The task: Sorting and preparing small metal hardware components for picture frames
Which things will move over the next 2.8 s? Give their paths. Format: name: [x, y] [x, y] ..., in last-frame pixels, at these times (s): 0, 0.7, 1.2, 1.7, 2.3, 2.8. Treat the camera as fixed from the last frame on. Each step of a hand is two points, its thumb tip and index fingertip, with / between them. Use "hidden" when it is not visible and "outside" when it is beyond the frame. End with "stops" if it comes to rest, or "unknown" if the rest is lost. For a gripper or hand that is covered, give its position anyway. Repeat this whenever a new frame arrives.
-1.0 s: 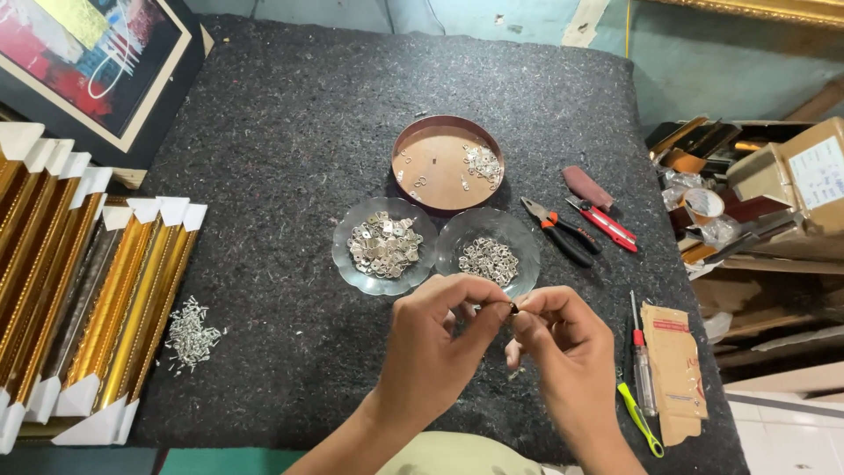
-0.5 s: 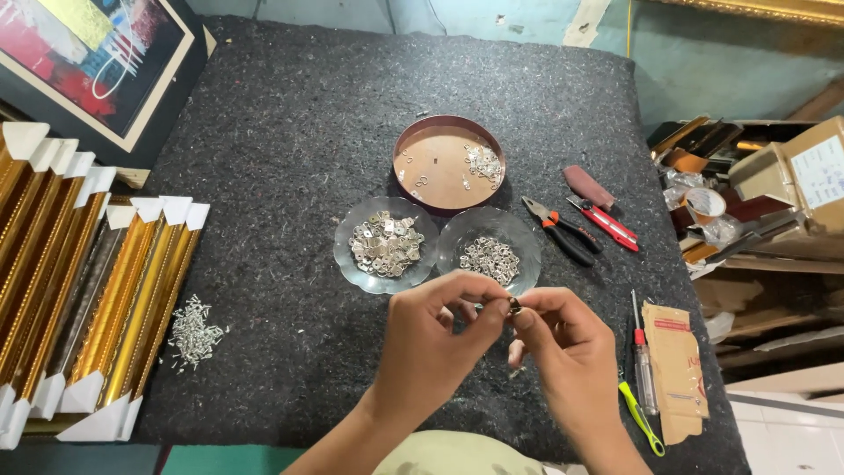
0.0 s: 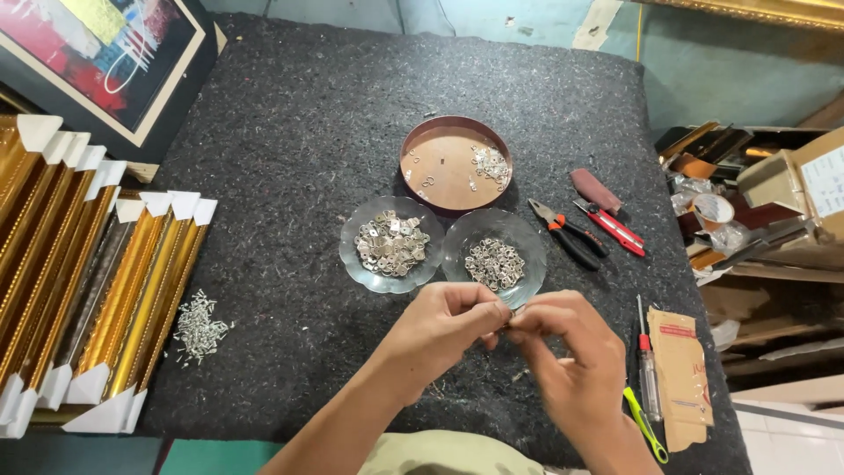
left hand: [506, 311]/[500, 333] [509, 304]/[509, 316] [506, 300]/[511, 302] [499, 297]/[500, 310] [505, 318]/[509, 323] [513, 313]/[516, 324]
right hand: [513, 326]/[517, 326] [521, 320]/[523, 317] [525, 306]/[526, 314] [508, 315]/[506, 318] [524, 317]/[523, 325] [527, 313]/[525, 328]

